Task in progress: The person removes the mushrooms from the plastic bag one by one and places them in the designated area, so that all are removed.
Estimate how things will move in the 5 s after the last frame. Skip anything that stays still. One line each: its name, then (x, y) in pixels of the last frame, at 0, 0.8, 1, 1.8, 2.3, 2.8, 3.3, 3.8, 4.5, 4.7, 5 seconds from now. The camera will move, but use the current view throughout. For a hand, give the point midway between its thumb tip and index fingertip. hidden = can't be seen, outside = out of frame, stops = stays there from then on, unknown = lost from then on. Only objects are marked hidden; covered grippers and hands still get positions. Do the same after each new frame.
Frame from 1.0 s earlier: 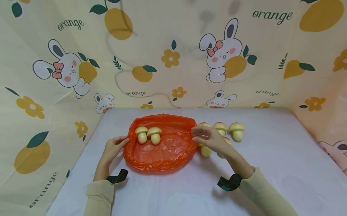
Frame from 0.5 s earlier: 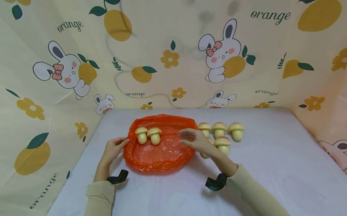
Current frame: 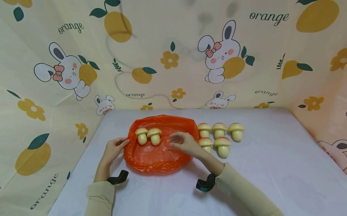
right hand: (172, 141) (165, 136) (163, 134) (159, 130) (158, 133) (159, 134) (159, 135) (159, 134) (158, 138) (158, 140) (160, 142)

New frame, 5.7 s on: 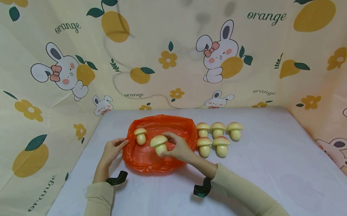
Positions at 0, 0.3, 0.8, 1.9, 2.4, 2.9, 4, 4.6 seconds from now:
cream toy mushroom with reddish cap: (160, 145) (164, 146) (170, 148) (184, 149) (190, 151) (202, 147) (222, 143) (236, 142)
right hand: (163, 144) (168, 145) (175, 147) (189, 149) (195, 151) (207, 148) (227, 143) (242, 142)

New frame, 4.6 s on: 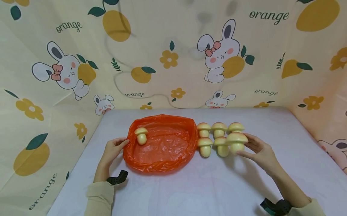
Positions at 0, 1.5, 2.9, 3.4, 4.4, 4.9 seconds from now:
right hand: (243, 143) (249, 144) (246, 147) (246, 147) (250, 141) (243, 136)

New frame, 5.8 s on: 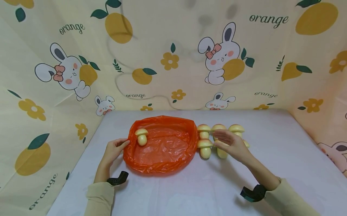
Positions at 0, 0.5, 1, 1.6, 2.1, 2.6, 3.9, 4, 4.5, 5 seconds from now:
right hand: (217, 138) (202, 140) (192, 142) (178, 147) (169, 146) (162, 147) (148, 142) (149, 141) (149, 137) (146, 139)

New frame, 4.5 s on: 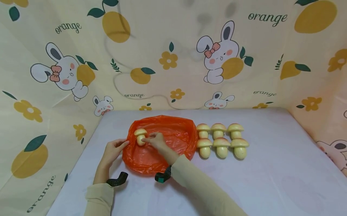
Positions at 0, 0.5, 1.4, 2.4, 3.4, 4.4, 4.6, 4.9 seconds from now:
cream toy mushroom with reddish cap: (141, 136) (140, 136) (142, 134) (142, 134) (149, 144) (162, 150) (165, 151) (169, 152)
right hand: (148, 137) (145, 139) (146, 138) (147, 138) (154, 148) (168, 156) (171, 156) (174, 157)

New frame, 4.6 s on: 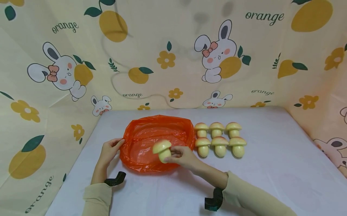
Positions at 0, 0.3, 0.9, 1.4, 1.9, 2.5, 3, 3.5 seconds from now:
cream toy mushroom with reddish cap: (163, 150) (167, 151) (174, 155) (183, 162) (191, 166) (200, 166) (205, 166) (207, 165)
right hand: (169, 156) (173, 156) (180, 160) (188, 168) (196, 173) (204, 173) (210, 172) (211, 173)

